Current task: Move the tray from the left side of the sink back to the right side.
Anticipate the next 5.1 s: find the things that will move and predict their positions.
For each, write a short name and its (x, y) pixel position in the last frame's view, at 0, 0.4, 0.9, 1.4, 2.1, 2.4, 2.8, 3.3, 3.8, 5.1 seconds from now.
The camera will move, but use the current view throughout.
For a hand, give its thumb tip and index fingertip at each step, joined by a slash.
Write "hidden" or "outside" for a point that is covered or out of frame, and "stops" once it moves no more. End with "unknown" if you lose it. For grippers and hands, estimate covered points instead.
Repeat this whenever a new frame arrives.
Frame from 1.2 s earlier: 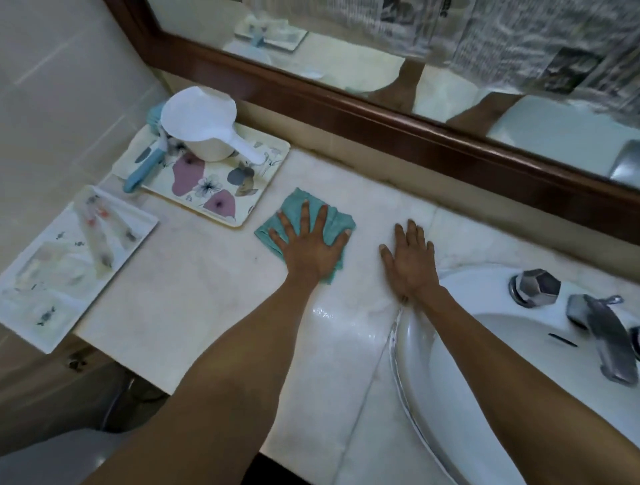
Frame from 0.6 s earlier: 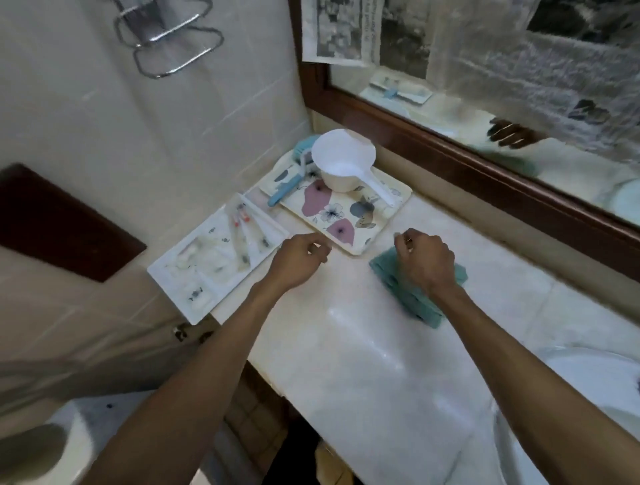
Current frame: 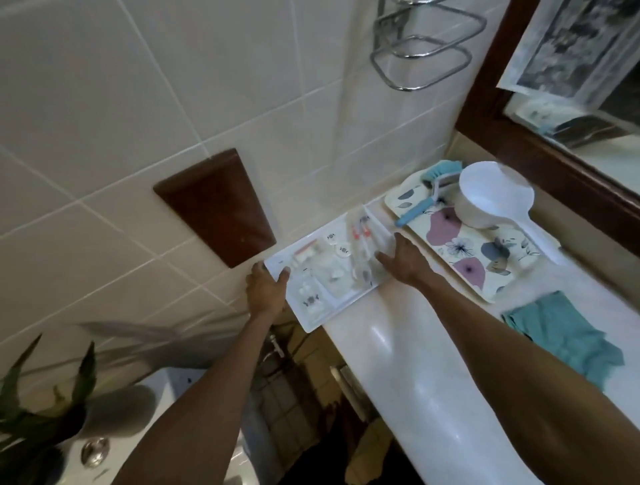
white tray of toiletries: (332, 266) (333, 281) (421, 328) outside outside outside hidden outside outside hidden
left hand: (288, 269)/(266, 265) (305, 279)/(278, 263) (382, 299)/(342, 260) outside outside outside outside outside outside outside
right hand: (377, 254)/(398, 238) (376, 275)/(404, 252) (487, 344)/(519, 309) outside unknown

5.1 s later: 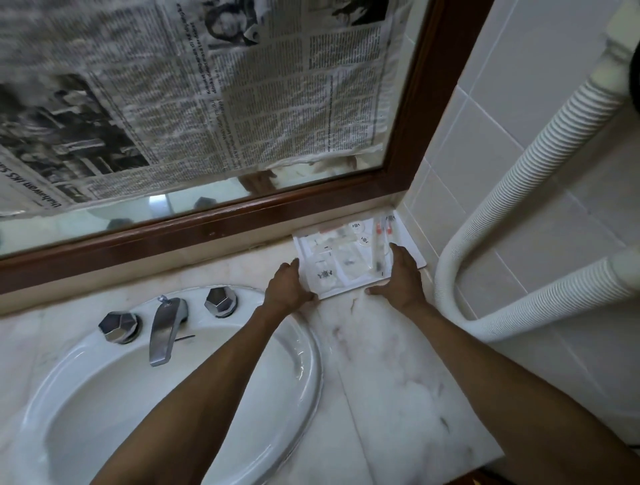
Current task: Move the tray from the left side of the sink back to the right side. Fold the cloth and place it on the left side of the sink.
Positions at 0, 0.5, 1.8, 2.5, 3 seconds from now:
white tray of toiletries: (353, 254) (328, 284) hidden hidden hidden
left hand: (318, 299)/(297, 263) (169, 353)/(176, 338) outside outside outside
right hand: (364, 293)/(392, 248) (226, 307)/(236, 284) outside outside outside

